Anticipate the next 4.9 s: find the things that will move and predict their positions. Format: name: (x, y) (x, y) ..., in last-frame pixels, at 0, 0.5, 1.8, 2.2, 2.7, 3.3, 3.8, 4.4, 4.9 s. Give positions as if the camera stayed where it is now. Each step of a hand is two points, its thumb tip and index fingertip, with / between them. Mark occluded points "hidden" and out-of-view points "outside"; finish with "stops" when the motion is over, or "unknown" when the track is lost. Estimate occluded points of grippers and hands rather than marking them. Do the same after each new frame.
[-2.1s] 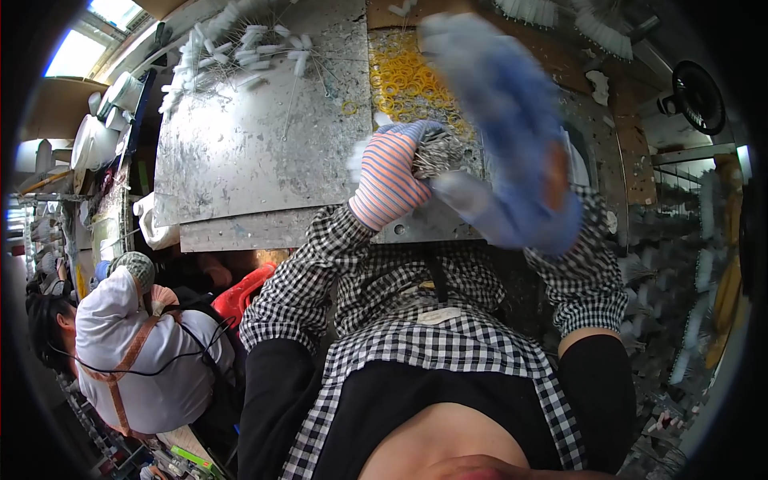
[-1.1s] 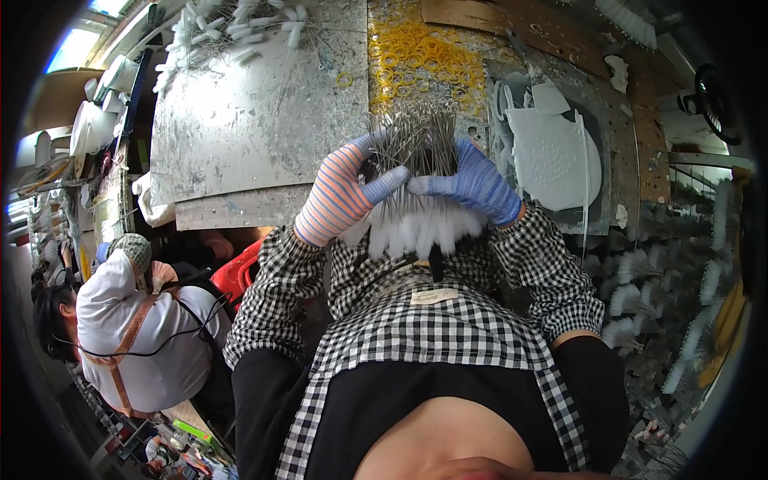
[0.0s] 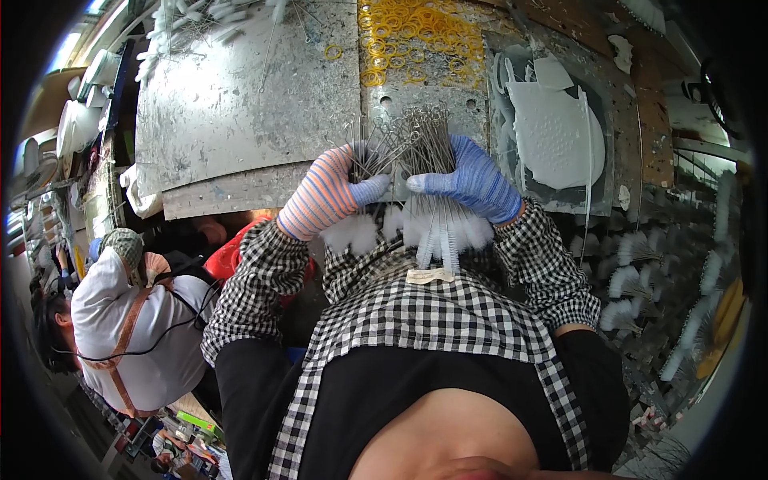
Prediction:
large bundle of white wire-handled brushes: (434, 190) (439, 193) (463, 125) (432, 134) (412, 121) (372, 129) (415, 124) hidden hidden
small bunch of white wire-handled brushes: (360, 192) (342, 177) (222, 120) (235, 102) (228, 88) stops
left hand: (391, 185)/(390, 167) (365, 183)/(365, 158) (236, 131)/(228, 115) (225, 107)/(238, 74) (466, 133)/(456, 108) (465, 111)/(453, 88) (401, 62)/(427, 47) (463, 136)/(484, 120) (460, 164)/(476, 153)
right hand: (408, 183)/(401, 158) (409, 178)/(407, 159) (444, 113)/(451, 88) (399, 138)/(399, 114) (439, 159)/(424, 107) (357, 167)/(358, 104) (385, 143)/(384, 110) (397, 119)/(409, 88) (405, 141)/(395, 91)

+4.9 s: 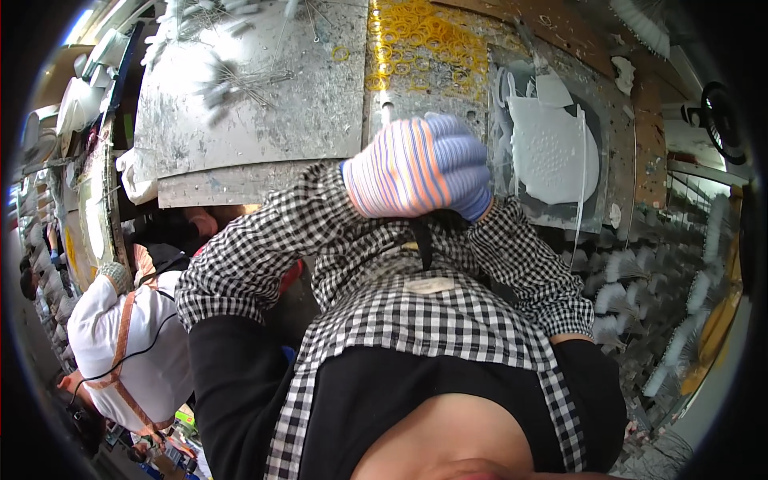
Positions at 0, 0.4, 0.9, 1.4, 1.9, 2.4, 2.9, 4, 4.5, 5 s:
large bundle of white wire-handled brushes: hidden hidden hidden (431, 187) (558, 148) (541, 143) (544, 147) (549, 144) (543, 146) (542, 160)
left hand: (466, 180)/(482, 171) (447, 151)/(466, 152) (461, 185)/(479, 179) (506, 138)/(525, 135) (636, 162)/(645, 156) (624, 151)/(634, 146) (621, 153)/(633, 146) (606, 125)/(621, 121) (610, 142)/(627, 138) (610, 158)/(632, 156)
right hand: (413, 152)/(408, 102) (398, 154)/(402, 127) (399, 120)/(398, 93) (422, 152)/(430, 121) (558, 137)/(573, 119) (554, 119)/(558, 102) (549, 112)/(561, 91) (543, 98)/(542, 76) (538, 104)/(549, 84) (524, 122)/(535, 102)

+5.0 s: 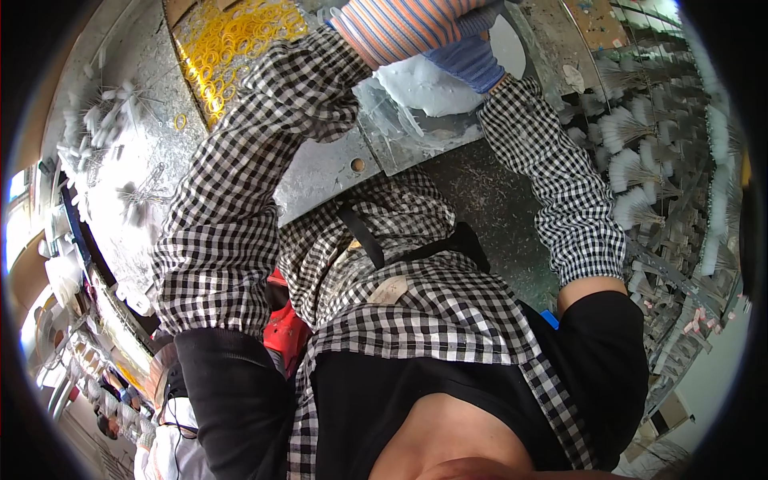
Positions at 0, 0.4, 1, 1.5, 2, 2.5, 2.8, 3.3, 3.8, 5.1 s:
large bundle of white wire-handled brushes: (420, 70) (495, 46) (151, 212) (159, 239) (212, 338) (207, 375) (223, 345) (210, 388) hidden (202, 253)
left hand: (465, 9)/outside (531, 72)/outside (204, 190)/(206, 185) (197, 216)/(196, 212) (199, 326)/(192, 318) (194, 366)/(191, 358) (230, 326)/(212, 318) (201, 368)/(186, 356) (237, 344)/(217, 333) (223, 246)/(197, 222)
right hand: (396, 43)/(388, 18) outside (221, 132)/(210, 116) (212, 76)/(215, 76) (192, 311)/(198, 308) (186, 370)/(159, 353) (190, 353)/(160, 330) (206, 390)/(178, 395) (210, 413)/(185, 426) (292, 228)/(287, 222)

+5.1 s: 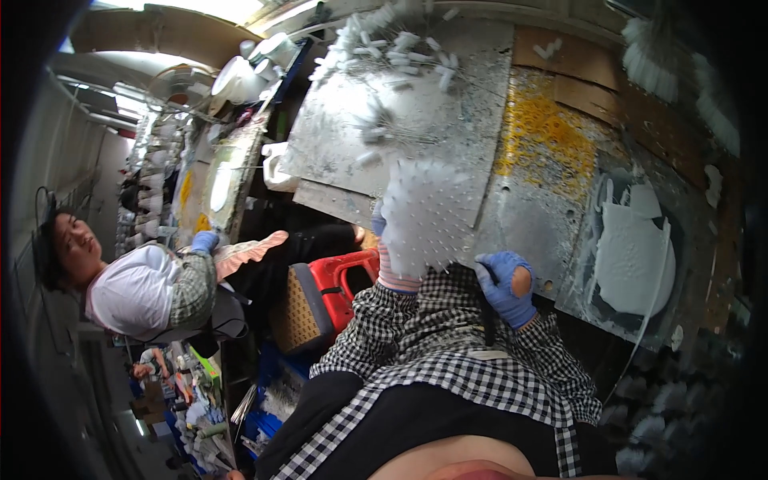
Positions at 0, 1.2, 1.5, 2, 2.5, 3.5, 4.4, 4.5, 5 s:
large bundle of white wire-handled brushes: (426, 216) (343, 268) (344, 266) (342, 269) (329, 271) (323, 273) (330, 268) stops
left hand: (451, 232)/(438, 195) (357, 266)/(352, 254) (357, 266)/(349, 254) (354, 268)/(347, 258) (345, 270)/(337, 257) (338, 268)/(329, 259) (351, 270)/(337, 257) stops
right hand: (482, 267)/(483, 261) (481, 232)/(489, 235) (475, 232)/(486, 240) (475, 237)/(488, 247) (480, 236)/(493, 247) (480, 237)/(491, 245) (471, 241)/(485, 252) stops

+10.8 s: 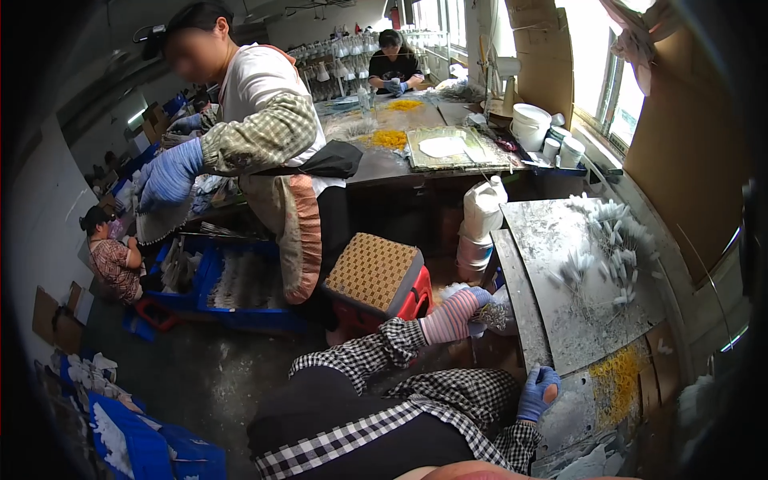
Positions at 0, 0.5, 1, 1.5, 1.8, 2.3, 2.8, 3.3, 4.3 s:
large bundle of white wire-handled brushes: (478, 308) (475, 298) (526, 282) (627, 413) (634, 450) (622, 472) (610, 476) outside (593, 477)
yellow rubber band: hidden hidden (527, 242) (662, 395) (667, 443) hidden hidden hidden hidden
left hand: (487, 330)/(496, 306) (489, 313)/(494, 295) (538, 267)/(541, 255) (649, 416)/(654, 414) (653, 460)/(656, 459) unknown
right hand: (539, 365)/(538, 375) (539, 370)/(539, 377) (552, 389)/(552, 391) (604, 447)/(611, 446) (598, 469)/(607, 472) outside outside outside/(606, 479) outside/(601, 479)

